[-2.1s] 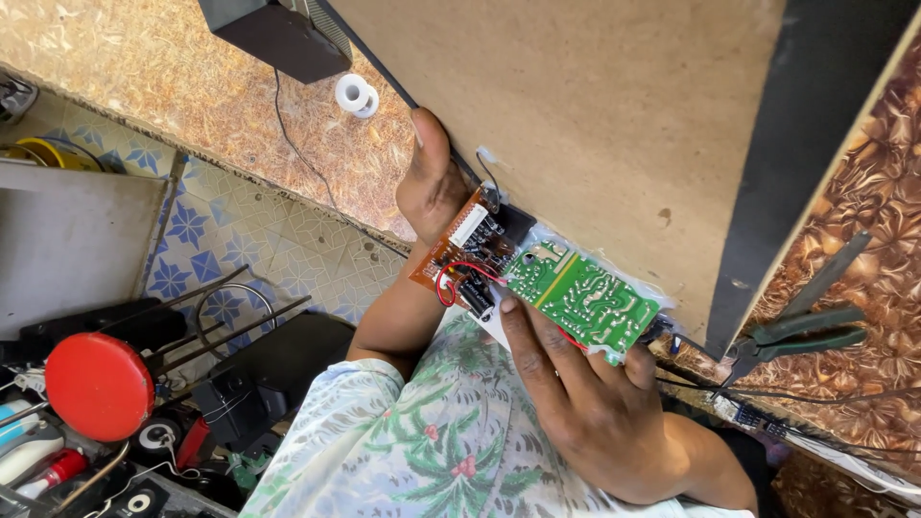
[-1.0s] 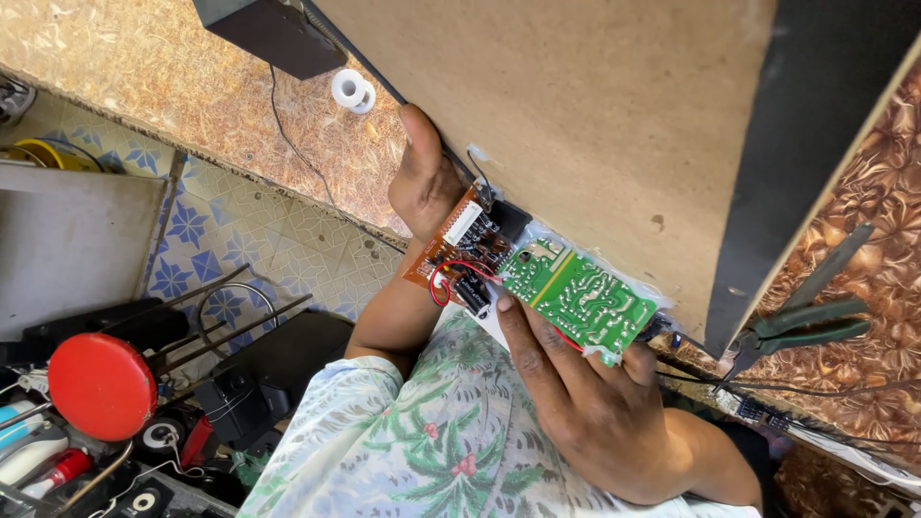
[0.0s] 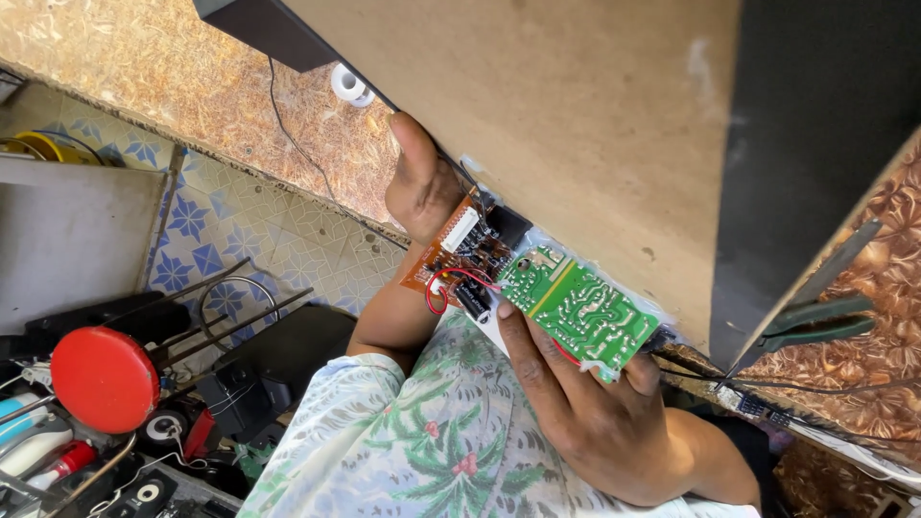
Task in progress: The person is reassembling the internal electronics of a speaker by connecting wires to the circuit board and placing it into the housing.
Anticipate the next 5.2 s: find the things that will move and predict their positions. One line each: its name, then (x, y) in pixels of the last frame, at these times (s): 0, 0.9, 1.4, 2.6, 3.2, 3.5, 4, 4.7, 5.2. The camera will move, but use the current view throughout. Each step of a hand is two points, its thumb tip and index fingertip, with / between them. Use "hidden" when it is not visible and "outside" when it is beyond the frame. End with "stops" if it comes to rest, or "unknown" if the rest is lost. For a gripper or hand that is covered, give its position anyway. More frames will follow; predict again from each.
wooden speaker panel with circuit boards: (593, 144) (593, 145) (604, 142) (621, 138) (655, 69) (724, 47) (764, 146) (697, 170) (650, 206)
small black multi-pin chip: hidden hidden hidden hidden hidden hidden hidden (772, 324) (703, 321)
left hand: (397, 127)/(443, 60) (394, 130)/(439, 60) (402, 126)/(453, 58) (410, 117)/(448, 46) (516, 40)/(566, 77) (584, 63)/(609, 98) (699, 233)/(756, 145) (671, 219)/(683, 125) (648, 232)/(660, 151)
right hand: (515, 351)/(506, 308) (507, 355)/(497, 312) (519, 363)/(501, 308) (519, 363)/(504, 305) (581, 321)/(532, 283) (627, 365)/(609, 322) (700, 402)/(719, 379) (768, 343)/(780, 340) (707, 323)/(722, 324)

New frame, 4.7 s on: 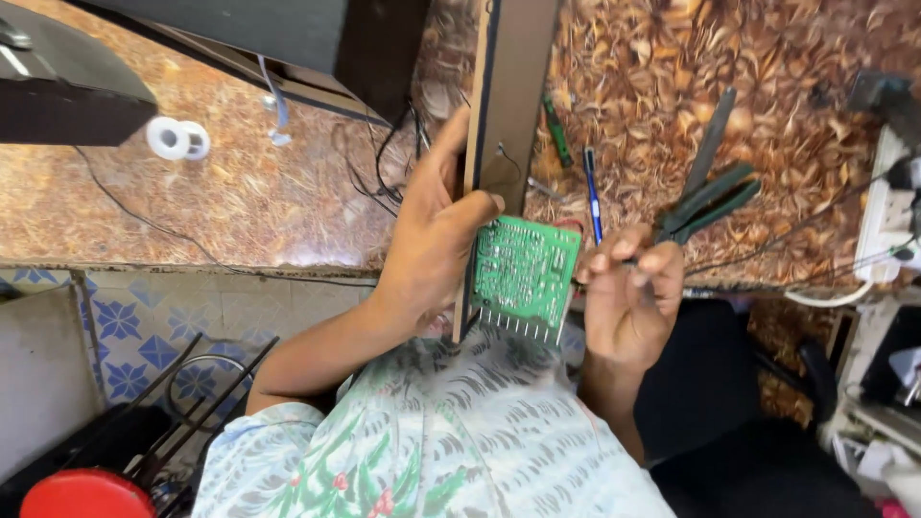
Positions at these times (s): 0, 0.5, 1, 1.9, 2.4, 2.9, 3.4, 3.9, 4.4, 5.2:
wooden speaker panel with circuit boards: (504, 144) (502, 177) (525, 161) (530, 138) (530, 135) (529, 135) (522, 162) (522, 153) stops
small black multi-pin chip: (630, 262) (585, 271) (567, 265) (540, 255) (539, 251) (540, 243) (542, 243) (542, 238) (550, 232) (558, 236)
left hand: (496, 203)/(476, 102) (510, 202)/(490, 120) (529, 193)/(521, 109) (539, 176)/(522, 112) (540, 173)/(522, 108) (540, 174)/(521, 110) (527, 220)/(505, 160) (538, 242)/(537, 230) (543, 234)/(544, 229) (540, 233)/(553, 223)
right hand: (632, 281)/(641, 275) (588, 272)/(602, 268) (559, 259)/(562, 251) (538, 268)/(539, 255) (543, 263)/(539, 252) (548, 253)/(539, 244) (553, 250)/(542, 245) (551, 237)/(546, 244) (558, 234)/(554, 244) (555, 240)/(552, 249)

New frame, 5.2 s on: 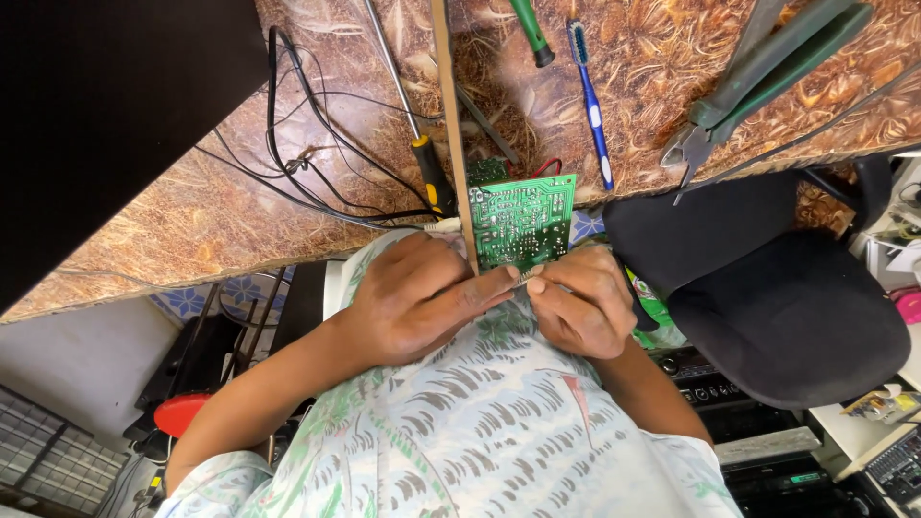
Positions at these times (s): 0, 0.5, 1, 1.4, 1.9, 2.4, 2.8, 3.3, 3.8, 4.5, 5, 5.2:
small black multi-pin chip: (530, 275) hidden hidden hidden hidden hidden hidden hidden (515, 266) (503, 262) stops
left hand: (502, 288)/(518, 274) (497, 300)/(523, 280) (503, 291)/(523, 281) (503, 290)/(527, 278) (503, 290)/(526, 282) (498, 289)/(521, 283) (497, 292)/(517, 285) (497, 291)/(518, 280) (501, 291)/(506, 261) (491, 287)/(486, 267) (487, 286)/(493, 272) (487, 287)/(493, 273)
right hand: (529, 269)/(526, 279) (517, 284)/(516, 290) (517, 286)/(517, 289) (523, 289)/(519, 294) (522, 288)/(518, 292) (516, 283)/(516, 289) (517, 283)/(519, 288) (517, 278)/(516, 287) (522, 261)/(519, 276) (516, 256)/(514, 275) (516, 252)/(514, 267) (517, 251)/(513, 261)

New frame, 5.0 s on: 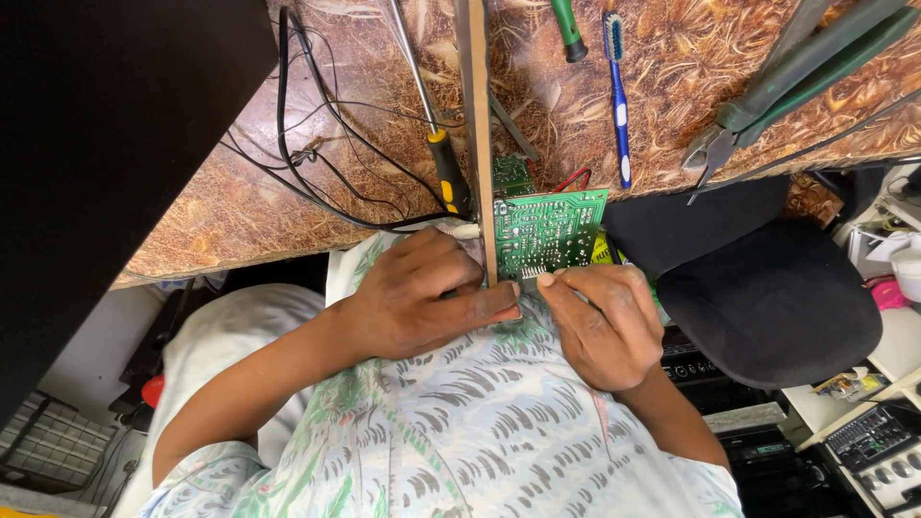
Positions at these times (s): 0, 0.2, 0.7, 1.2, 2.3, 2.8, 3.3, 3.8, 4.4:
left hand: (514, 308)/(520, 294) (514, 309)/(520, 294) (523, 309)/(528, 287) (523, 300)/(534, 280) (528, 297)/(537, 277) (526, 297)/(537, 277) (527, 297)/(537, 276) (529, 295)/(540, 275) (534, 295)/(542, 275)

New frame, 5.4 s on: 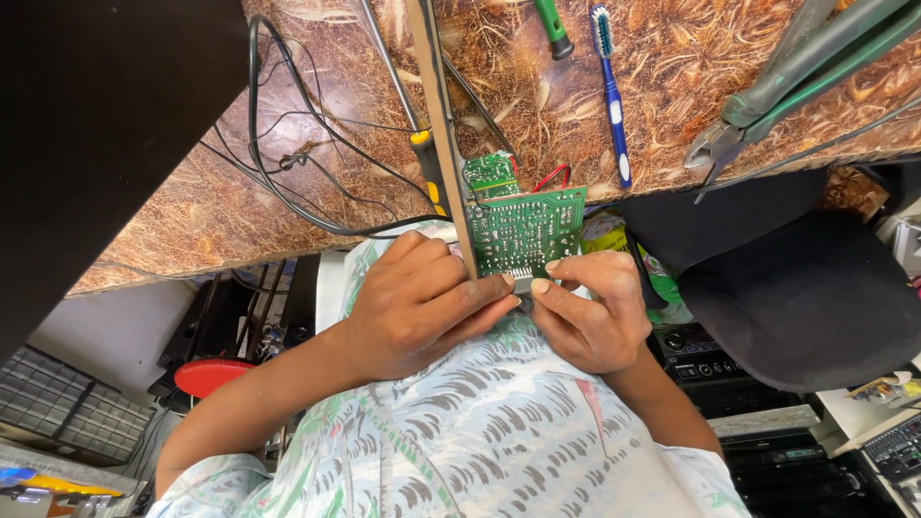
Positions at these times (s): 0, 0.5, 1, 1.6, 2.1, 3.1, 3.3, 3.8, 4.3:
wooden speaker panel with circuit boards: (442, 137) (444, 136) (444, 136) (448, 139) (443, 141) (437, 148) (431, 144) (458, 155) (456, 133)
small black multi-pin chip: (521, 281) (513, 283) (509, 285) (504, 284) (502, 286) (522, 311) (516, 311) (512, 303) (513, 312)
metal tweezers: (479, 109) (479, 109) (479, 109) (479, 109) (479, 109) (479, 109) (477, 117) (755, 278) (742, 398)
left hand: (511, 298)/(512, 281) (509, 304)/(500, 291) (500, 306)/(501, 292) (502, 309)/(502, 293) (504, 311)/(497, 294) (512, 327)/(510, 318) (506, 326)/(504, 317) (505, 320)/(485, 310) (504, 329)/(501, 315)
right hand: (530, 277)/(535, 286) (533, 275)/(521, 280) (532, 283)/(514, 284) (531, 282)/(511, 284) (532, 288)/(509, 286) (523, 179)/(527, 147) (509, 149)/(522, 135) (762, 257)/(785, 257) (647, 408)/(616, 394)

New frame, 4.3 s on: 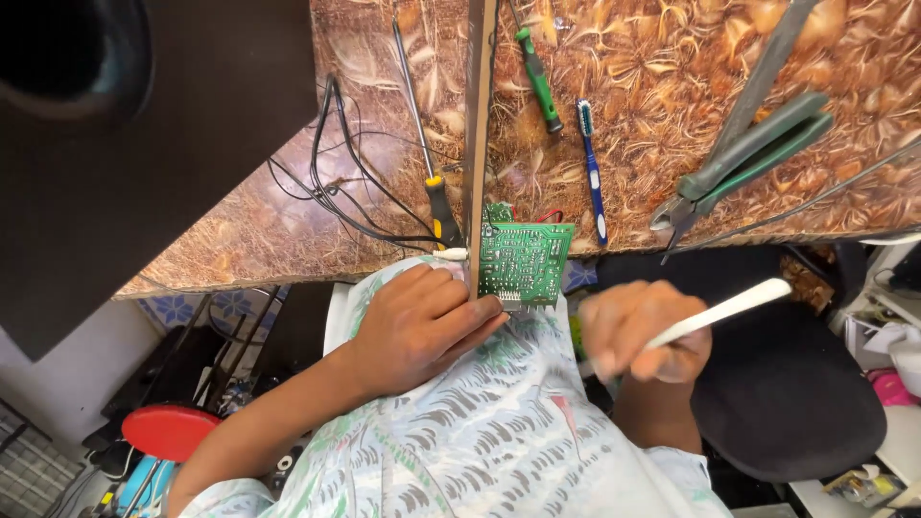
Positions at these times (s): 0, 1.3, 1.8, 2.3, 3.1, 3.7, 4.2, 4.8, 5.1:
wooden speaker panel with circuit boards: (476, 151) (485, 173) (486, 173) (485, 178) (484, 170) stops
metal tweezers: (691, 325) (591, 318) (614, 290) (566, 306) (549, 307) stops
left hand: (501, 317)/(499, 305) (505, 313)/(505, 297) (506, 310)/(507, 298) (495, 309)/(498, 300) (483, 302)/(488, 296) stops
right hand: (622, 374)/(596, 373) (530, 308)/(519, 300) (559, 292)/(570, 277) (519, 306)/(518, 299) (513, 316)/(507, 302) (510, 316)/(505, 305) (510, 318)/(509, 308) stops

